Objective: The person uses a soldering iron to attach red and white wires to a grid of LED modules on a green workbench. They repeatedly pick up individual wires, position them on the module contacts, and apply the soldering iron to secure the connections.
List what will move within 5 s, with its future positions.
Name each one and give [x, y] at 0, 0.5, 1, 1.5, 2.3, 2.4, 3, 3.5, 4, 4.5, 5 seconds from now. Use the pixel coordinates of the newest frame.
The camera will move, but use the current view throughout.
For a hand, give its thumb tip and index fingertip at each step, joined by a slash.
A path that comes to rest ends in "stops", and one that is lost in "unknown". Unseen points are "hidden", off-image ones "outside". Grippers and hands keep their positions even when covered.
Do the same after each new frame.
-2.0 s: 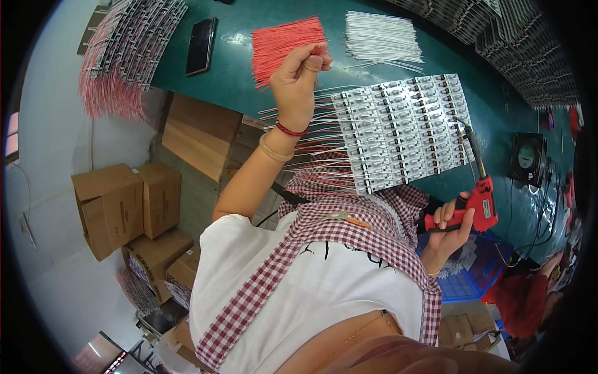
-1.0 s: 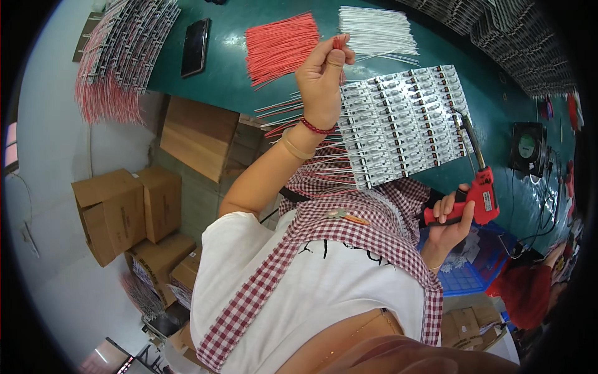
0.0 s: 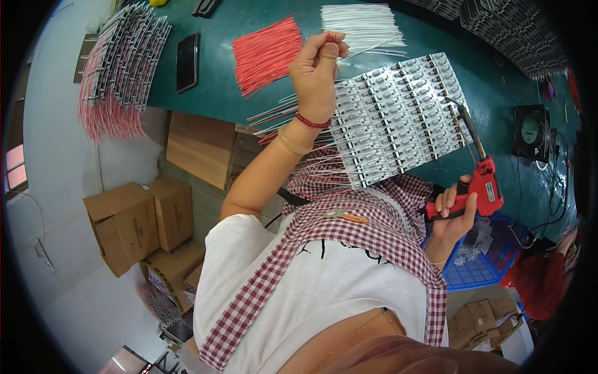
red soldering gun: [485, 179] [483, 180] [438, 147] [428, 163] [438, 171] [441, 173] [437, 180] [442, 188] [440, 193] [437, 199] [440, 199]
bunch of red wires: [332, 39] [333, 67] [290, 97] [295, 106] [296, 109] [295, 101] [305, 118] [307, 119] [312, 128] [309, 134] [309, 126]
left hand: [334, 43]/[338, 33] [332, 69]/[335, 66] [340, 95]/[354, 88] [348, 103]/[358, 96] [349, 106]/[358, 97] [346, 103]/[356, 95] [360, 120]/[369, 110] [363, 120]/[372, 113] [366, 130]/[378, 120] [364, 128]/[375, 120] [365, 128]/[372, 119]
right hand: [478, 193]/[464, 175] [477, 201]/[461, 179] [422, 166]/[418, 156] [404, 187]/[414, 177] [418, 189]/[423, 178] [421, 189]/[424, 177] [415, 199]/[415, 196] [421, 203]/[425, 189] [417, 211]/[418, 206] [411, 216]/[415, 206] [414, 215]/[416, 207]

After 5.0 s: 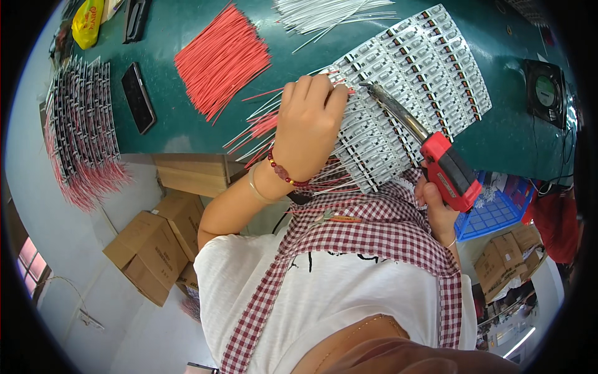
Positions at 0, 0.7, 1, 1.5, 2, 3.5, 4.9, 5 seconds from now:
red soldering gun: [445, 162] [440, 167] [446, 170] [449, 173] [442, 175] [440, 181] [440, 185] [441, 186]
bunch of red wires: [268, 122] [278, 132] [277, 134] [273, 121] [283, 139] [284, 138] [287, 149] [286, 150]
left hand: [336, 104]/[341, 91] [341, 111]/[352, 98] [340, 109]/[351, 98] [342, 112]/[350, 105] [344, 117]/[356, 107] [344, 124]/[362, 115] [350, 128]/[360, 121] [351, 126]/[359, 120]
right hand: [418, 186]/[419, 175] [416, 189]/[419, 170] [419, 193]/[419, 180] [421, 195]/[421, 185] [417, 197]/[417, 188] [415, 201]/[417, 190] stops

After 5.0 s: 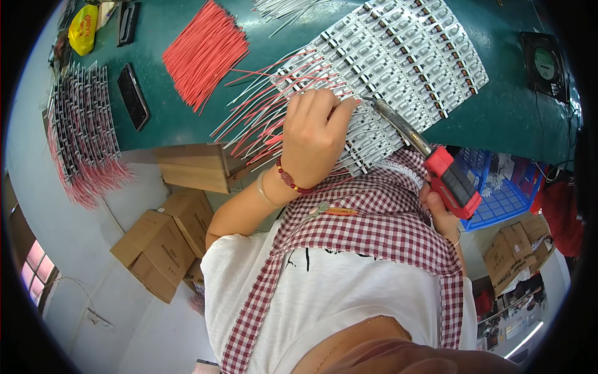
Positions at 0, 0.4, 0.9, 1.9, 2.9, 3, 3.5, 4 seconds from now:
bunch of red wires: [276, 139] [347, 108] [353, 100] [354, 102] [360, 106] stops
left hand: [344, 111]/[351, 103] [334, 112]/[340, 107] [334, 117]/[349, 98] [340, 118]/[351, 100] [344, 124]/[357, 107] stops
right hand: [418, 193]/[420, 184] [422, 193]/[426, 173] [419, 192]/[420, 178] [423, 194]/[424, 184] [418, 195]/[421, 187] [418, 194]/[420, 186] [418, 194]/[423, 183] [421, 193]/[426, 183]

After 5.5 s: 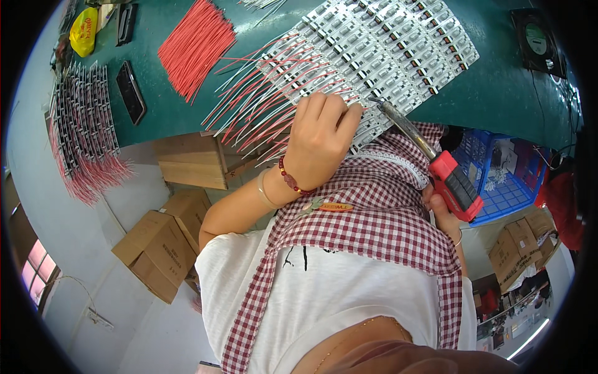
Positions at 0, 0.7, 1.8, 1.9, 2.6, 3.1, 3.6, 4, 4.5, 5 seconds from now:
red soldering gun: [450, 177] [441, 175] [439, 176] [444, 176] [456, 170] [468, 158] [468, 155] [472, 155] [470, 150] [473, 148]
left hand: [344, 120]/[358, 106] [346, 113]/[355, 105] [348, 102]/[346, 97] [347, 102]/[345, 97] [346, 101]/[344, 95] [291, 56]/[292, 51] [277, 58]/[270, 52] [258, 60]/[249, 57] [202, 39]/[199, 41] [196, 34]/[193, 35]
right hand: [422, 193]/[425, 184] [416, 192]/[420, 182] [416, 191]/[419, 184] [416, 191]/[420, 182] [428, 188]/[427, 175] [446, 179]/[442, 147] [447, 176]/[442, 145] [452, 175]/[447, 144] [452, 170]/[447, 140] [452, 171]/[447, 136]

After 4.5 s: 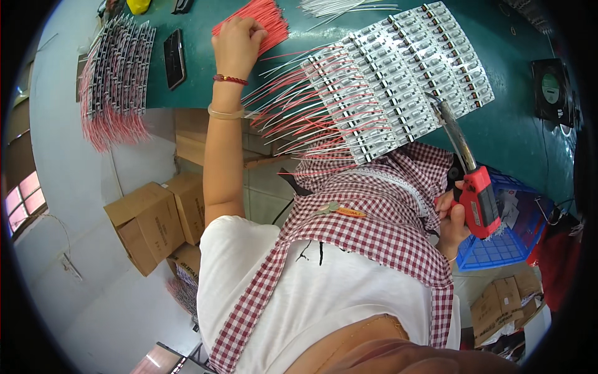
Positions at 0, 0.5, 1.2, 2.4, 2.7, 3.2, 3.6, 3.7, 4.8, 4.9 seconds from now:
red soldering gun: [477, 192] [480, 190] [474, 160] [450, 222] [452, 222] [448, 222] [447, 222] [449, 222] [507, 199] [512, 200]
few red wires: hidden [258, 29] [428, 190] [393, 137] [394, 136] hidden hidden hidden hidden hidden
left hand: [261, 31]/[258, 32] [258, 25]/[254, 25] [410, 191]/[418, 185] [383, 141]/[391, 138] [384, 139]/[388, 137] [387, 140]/[387, 136] [385, 138]/[386, 137] [385, 138]/[385, 137] [359, 53]/[363, 22] [358, 14]/outside
right hand: [459, 205]/[459, 179] [459, 207]/[460, 176] [445, 192]/[443, 149] [423, 227]/[429, 222] [425, 228]/[428, 224] [422, 225]/[427, 223] [422, 223]/[427, 222] [422, 224]/[427, 223] [491, 217]/[485, 185] [496, 218]/[489, 187]

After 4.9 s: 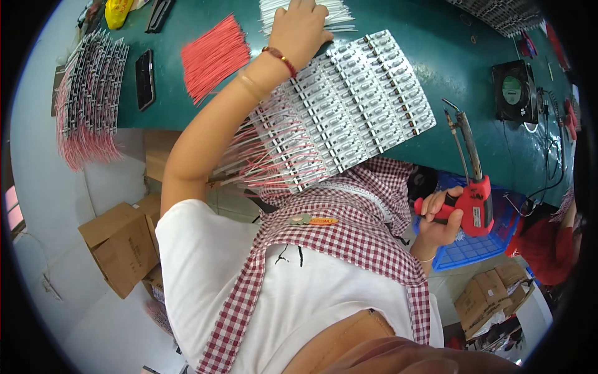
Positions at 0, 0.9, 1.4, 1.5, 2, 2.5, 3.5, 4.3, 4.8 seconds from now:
red soldering gun: [476, 197] [483, 189] [479, 187] [479, 186] [479, 182] [478, 181] [437, 140] [410, 140] [415, 141]
bunch of white wires: hidden outside [327, 23] [325, 16] [298, 9] outside [245, 90] [251, 90] [251, 91]
left hand: [327, 35]/[326, 18] [305, 3]/[317, 1] [331, 27]/[324, 23] [327, 19]/[319, 15] [308, 13]/[317, 16] outside [299, 75]/[312, 64] [303, 85]/[319, 70] [305, 85]/[321, 70]
right hand: [461, 215]/[452, 189] [470, 204]/[458, 179] [464, 205]/[453, 174] [465, 204]/[454, 174] [465, 201]/[452, 172] [464, 201]/[450, 174] [424, 161]/[413, 144] [381, 165]/[394, 158] [383, 168]/[397, 154]

